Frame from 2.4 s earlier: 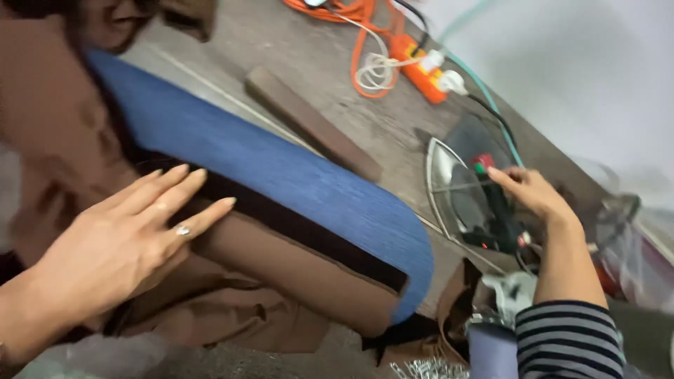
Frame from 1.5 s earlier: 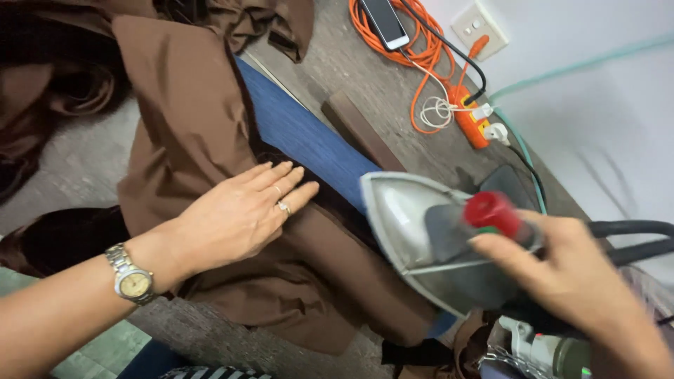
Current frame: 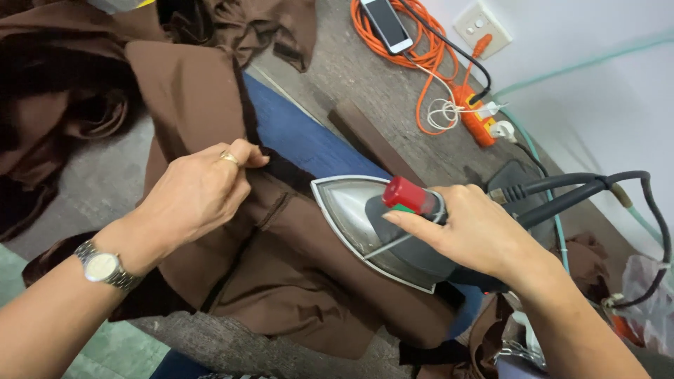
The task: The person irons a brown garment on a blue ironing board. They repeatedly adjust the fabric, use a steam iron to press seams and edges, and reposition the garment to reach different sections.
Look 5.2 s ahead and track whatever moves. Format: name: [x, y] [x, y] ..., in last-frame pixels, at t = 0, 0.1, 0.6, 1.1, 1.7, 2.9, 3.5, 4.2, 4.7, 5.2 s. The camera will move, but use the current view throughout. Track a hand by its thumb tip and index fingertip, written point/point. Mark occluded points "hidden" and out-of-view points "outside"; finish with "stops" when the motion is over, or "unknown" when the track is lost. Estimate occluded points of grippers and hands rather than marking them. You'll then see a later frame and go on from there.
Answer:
steam iron with red knob: [405, 232] [426, 239] [536, 242] [515, 233] stops
brown garment with dark velvet hem: [258, 242] [261, 237] [264, 232] [252, 242] [271, 240] [257, 233] [254, 229] [262, 241] [324, 293] [375, 308]
long wooden pressing block: [374, 145] [374, 145] [374, 145] [374, 145] [373, 149] [433, 167] [407, 171] stops
left hand: [237, 175]/[254, 162] [237, 180]/[254, 164] [223, 176]/[241, 171] [210, 187]/[233, 177] [237, 188]/[260, 160] [238, 179]/[243, 179] [238, 140]/[251, 138] [206, 105]/[217, 83] [259, 184]/[271, 174] [336, 204]/[352, 198]
right hand: [389, 216]/[426, 234] [415, 220]/[450, 241] [558, 201]/[577, 244] [539, 200]/[536, 225] [373, 174]/[389, 153] [419, 168]/[439, 156] [410, 175]/[420, 159] [442, 309]/[455, 315] [552, 360]/[547, 367] [556, 370]/[565, 371]

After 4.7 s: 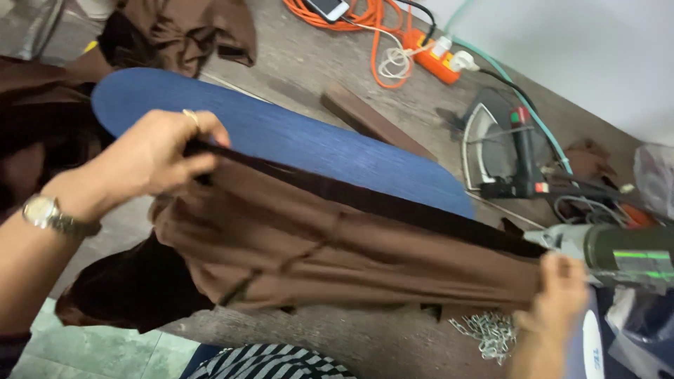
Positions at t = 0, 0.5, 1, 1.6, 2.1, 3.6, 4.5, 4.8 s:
brown garment with dark velvet hem: [311, 247] [369, 254] [359, 239] [365, 254] [363, 248] [352, 240] stops
left hand: [215, 161]/[223, 150] [293, 161]/[307, 153] [257, 154]/[251, 146] [384, 197]/[376, 193] [404, 195]/[409, 183] [362, 161]/[355, 158] [364, 156]/[352, 161] [356, 167]/[360, 161]
right hand: [550, 254]/[549, 262] [568, 268]/[578, 267] [457, 233]/[460, 220] [438, 215]/[439, 214] [440, 209]/[442, 205] [438, 204]/[439, 204] stops

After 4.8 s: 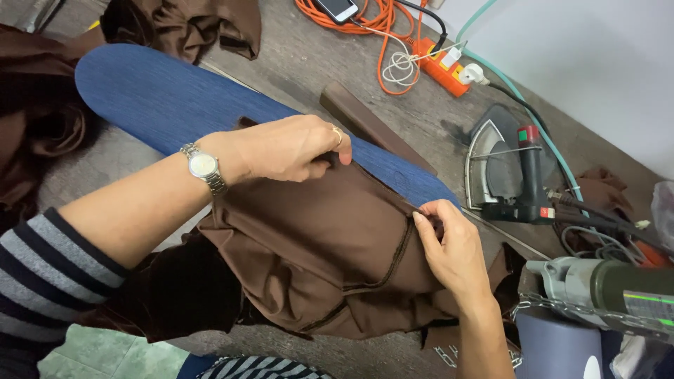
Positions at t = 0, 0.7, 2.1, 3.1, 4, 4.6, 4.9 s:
brown garment with dark velvet hem: [316, 244] [316, 244] [318, 244] [329, 250] stops
left hand: [329, 167]/[334, 161] [334, 157]/[328, 151] [317, 171]/[323, 161] [311, 199]/[313, 188] [332, 183]/[327, 192] [330, 191]/[317, 199] [328, 203]/[330, 193]
right hand: [418, 215]/[420, 216] [418, 215]/[419, 218] [419, 216]/[421, 217] [418, 236]/[415, 228] [406, 225]/[396, 226] [399, 219]/[397, 222] [398, 227]/[394, 226]

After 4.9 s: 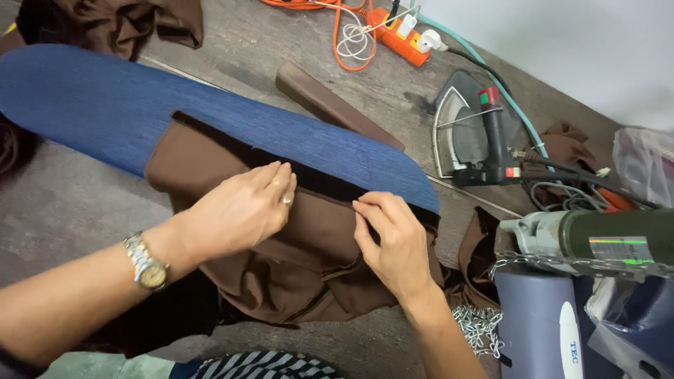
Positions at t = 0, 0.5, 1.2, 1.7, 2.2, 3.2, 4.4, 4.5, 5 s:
steam iron with red knob: [474, 138] [474, 138] [485, 144] [434, 202] [363, 197] [379, 211] stops
brown garment with dark velvet hem: [293, 247] [302, 226] [291, 233] [289, 238] [253, 234] [229, 243] [235, 246] stops
left hand: [284, 196]/[285, 186] [285, 199]/[292, 172] [283, 208]/[290, 177] [283, 201]/[288, 171] [238, 182]/[250, 162] [172, 139]/[195, 122] [192, 130]/[210, 127] [193, 130]/[209, 132] [190, 140]/[209, 119]
right hand: [359, 211]/[354, 211] [499, 134]/[521, 131] [504, 95]/[506, 131] [454, 190]/[462, 200] [360, 188]/[396, 194] [379, 192]/[420, 196] [382, 193]/[422, 189] [382, 192]/[424, 187] [380, 191]/[419, 195]

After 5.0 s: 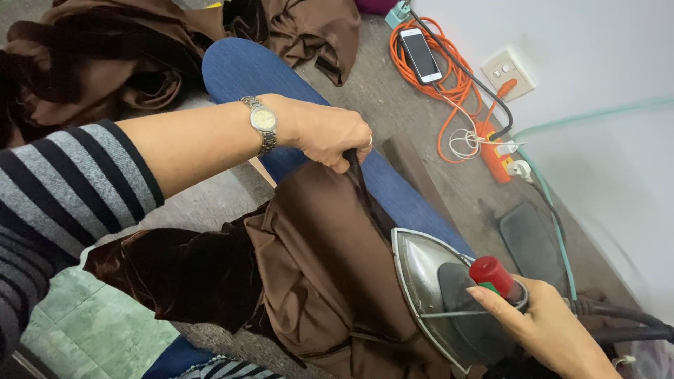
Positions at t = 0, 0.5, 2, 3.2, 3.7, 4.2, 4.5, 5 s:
steam iron with red knob: [463, 302] [463, 302] [462, 304] [459, 297] [457, 292] [435, 268] [435, 265] [413, 242]
brown garment with dark velvet hem: [326, 272] [327, 270] [329, 278] [335, 285] [334, 282] [329, 279] [330, 276] [322, 268]
left hand: [339, 170]/[356, 160] [335, 171]/[353, 161] [335, 184]/[340, 188] [345, 204]/[339, 205] [347, 196]/[335, 202] [335, 213]/[338, 198] [334, 208]/[334, 197] [310, 159]/[326, 152]
right hand: [472, 290]/[508, 312] [471, 289]/[516, 310] [471, 288]/[517, 311] [465, 279]/[506, 304] [465, 275]/[513, 298] [442, 245]/[471, 272] [439, 244]/[487, 266] [410, 216]/[460, 236]

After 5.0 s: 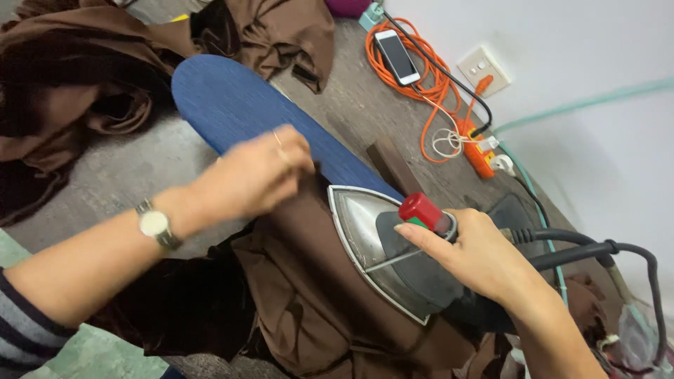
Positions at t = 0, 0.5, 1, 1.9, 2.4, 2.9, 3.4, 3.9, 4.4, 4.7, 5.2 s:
steam iron with red knob: [405, 255] [407, 258] [407, 256] [407, 259] [408, 257] [410, 257] [410, 257] [404, 254] [383, 232] [373, 223] [371, 227]
brown garment with dark velvet hem: [316, 290] [310, 284] [306, 280] [300, 275] [297, 271] [297, 269] [297, 269] [293, 271] [296, 270] [296, 268] [294, 274]
left hand: [294, 178]/[309, 169] [309, 168]/[322, 163] [304, 162]/[315, 163] [300, 180]/[295, 165] [304, 178]/[311, 168] [292, 195]/[290, 186] [313, 182]/[291, 188] [297, 181]/[300, 180] [294, 172]/[292, 162] [273, 164]/[282, 161] [288, 170]/[285, 178]
right hand: [400, 227]/[452, 245] [407, 232]/[458, 248] [408, 233]/[453, 249] [409, 236]/[455, 252] [410, 235]/[454, 251] [411, 235]/[456, 249] [411, 236]/[458, 250] [404, 231]/[452, 246] [380, 203]/[432, 221] [366, 191]/[422, 209] [365, 193]/[419, 210]

